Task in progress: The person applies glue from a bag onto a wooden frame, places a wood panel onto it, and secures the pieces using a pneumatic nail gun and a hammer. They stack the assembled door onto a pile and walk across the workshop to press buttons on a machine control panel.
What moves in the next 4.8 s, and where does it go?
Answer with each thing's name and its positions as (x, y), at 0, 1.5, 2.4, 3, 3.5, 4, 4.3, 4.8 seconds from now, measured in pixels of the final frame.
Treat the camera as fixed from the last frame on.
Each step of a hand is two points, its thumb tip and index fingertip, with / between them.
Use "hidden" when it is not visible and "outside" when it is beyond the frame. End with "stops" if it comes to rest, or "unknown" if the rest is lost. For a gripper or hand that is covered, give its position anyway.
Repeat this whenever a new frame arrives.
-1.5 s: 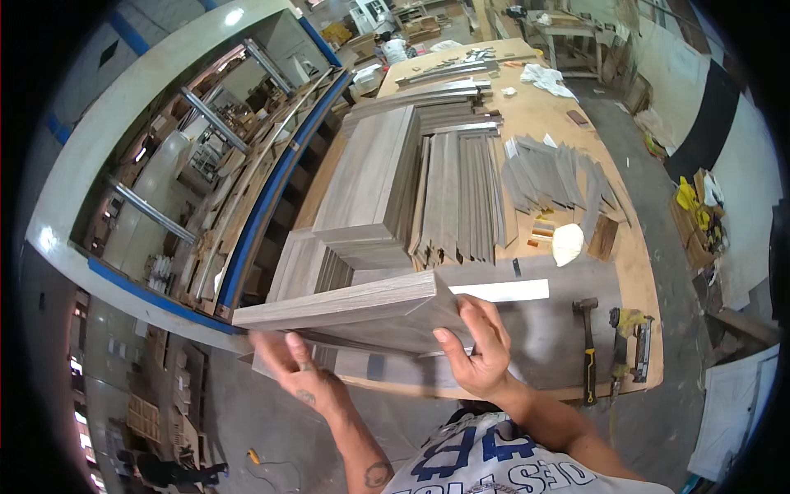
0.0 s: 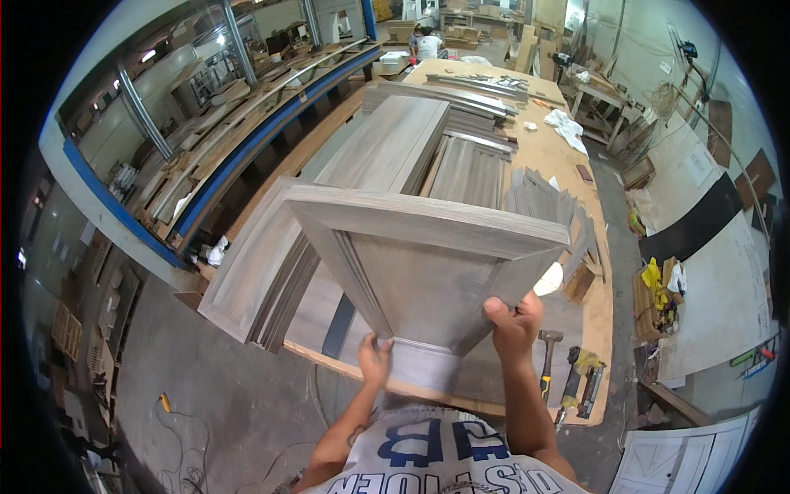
grey wooden cabinet door: (420, 278) (416, 309) (447, 305) (431, 307) (440, 311) (444, 308) (439, 302) (370, 277)
hammer with black and yellow handle: (547, 364) (547, 364) (659, 316) (616, 260) (712, 203) (713, 175) (626, 208) (605, 206)
left hand: (388, 341)/(374, 336) (383, 307)/(437, 272) (418, 294)/(450, 251) (415, 301)/(453, 256) (414, 306)/(454, 258) (416, 304)/(456, 252) (415, 296)/(454, 246) (491, 292)/(547, 257)
right hand: (484, 306)/(491, 288) (430, 385)/(430, 385) (647, 324)/(633, 321) (625, 308)/(657, 303) (690, 259)/(710, 267) (697, 227)/(712, 240) (638, 260)/(667, 260) (594, 249)/(600, 248)

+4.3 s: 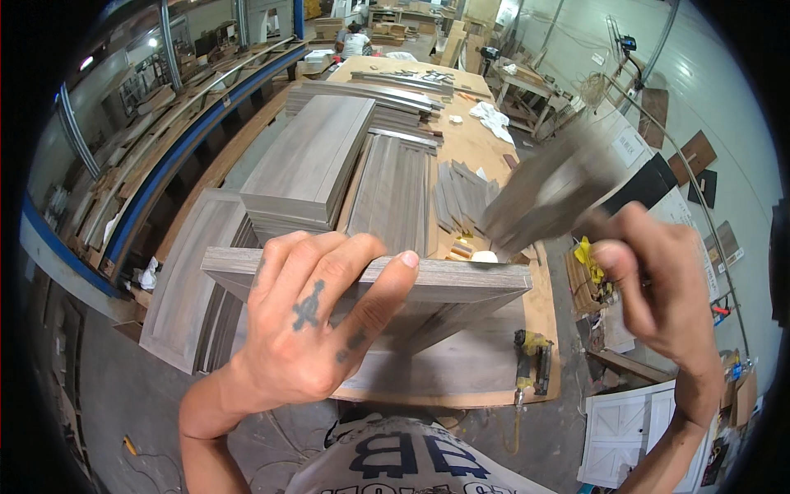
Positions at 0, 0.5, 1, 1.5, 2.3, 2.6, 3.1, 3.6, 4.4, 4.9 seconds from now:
grey wooden cabinet door: (397, 319) (319, 301) (346, 294) (367, 276) (363, 257) (234, 256) (198, 267) (202, 273) (198, 273) (188, 279)
hammer with black and yellow handle: (580, 210) (558, 213) (532, 226) (518, 228) (484, 355) stops
left hand: (369, 314)/(408, 261) (446, 300)/(503, 263) (281, 285)/(227, 241) (287, 286)/(240, 254) (336, 332)/(320, 317) (206, 306)/(189, 292) (169, 278)/(159, 266) (175, 286)/(169, 273) (170, 286)/(161, 272) (240, 382)/(237, 372)
right hand: (594, 258)/(620, 254) (549, 251)/(552, 247) (510, 258)/(513, 235) (500, 251)/(498, 227) (402, 324)/(403, 300) (278, 288)/(300, 256) (213, 295)/(232, 270) (205, 337)/(225, 305) (211, 339)/(231, 310) (372, 378)/(385, 360)

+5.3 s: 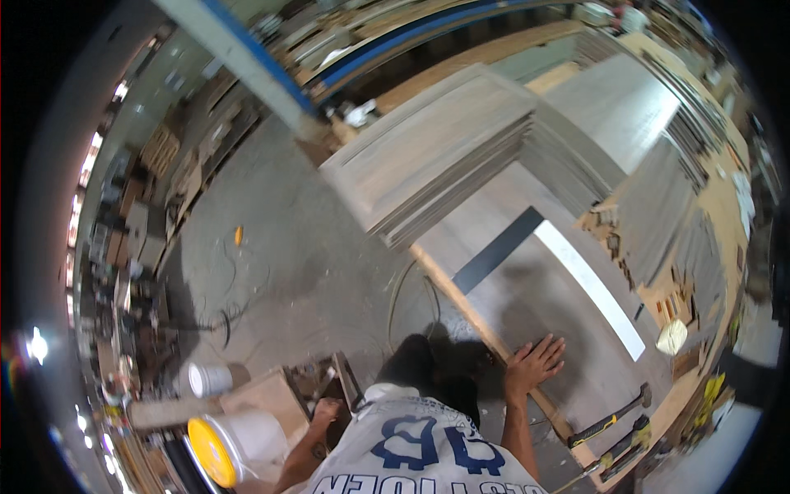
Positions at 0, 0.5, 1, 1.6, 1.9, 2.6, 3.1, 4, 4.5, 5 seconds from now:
left hand: (343, 404)/(343, 406) (367, 407)/(370, 403) (309, 369)/(316, 371) (275, 308)/(280, 313) (266, 284)/(275, 289) (233, 247)/(236, 249) (230, 214)/(233, 213) (222, 144)/(224, 144) (250, 103)/(253, 105) (271, 48)/(274, 49)
right hand: (530, 346)/(551, 337) (548, 337)/(560, 325) (436, 241)/(446, 225) (338, 211)/(349, 204) (314, 195)/(325, 195) (282, 191)/(285, 195) (281, 163)/(283, 166) (263, 137)/(266, 138) (280, 106)/(283, 107) (291, 106)/(290, 111)

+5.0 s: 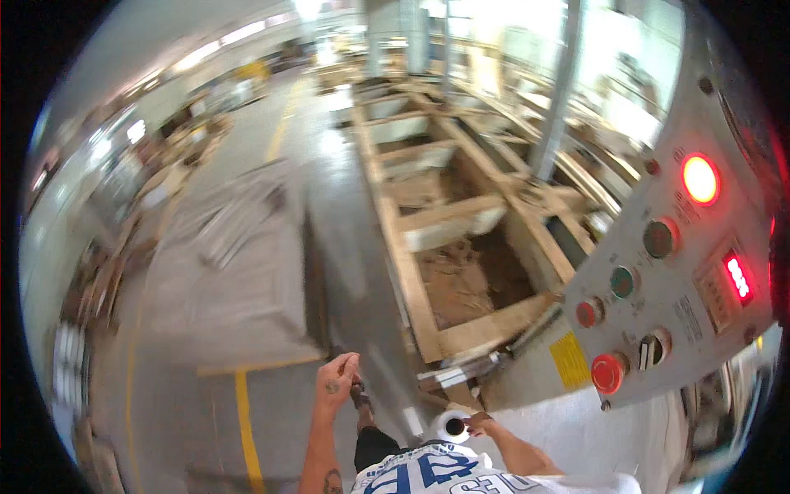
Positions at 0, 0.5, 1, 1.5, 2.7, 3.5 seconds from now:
left hand: (358, 363)/(357, 358) (539, 377)/(577, 339) (625, 378)/(643, 309) (492, 482)/(504, 476) (595, 443)/(591, 439) (609, 426)/(602, 427)
right hand: (460, 421)/(466, 428) (456, 443)/(450, 448) (392, 488)/(388, 488) outside outside (660, 481)/(654, 483)

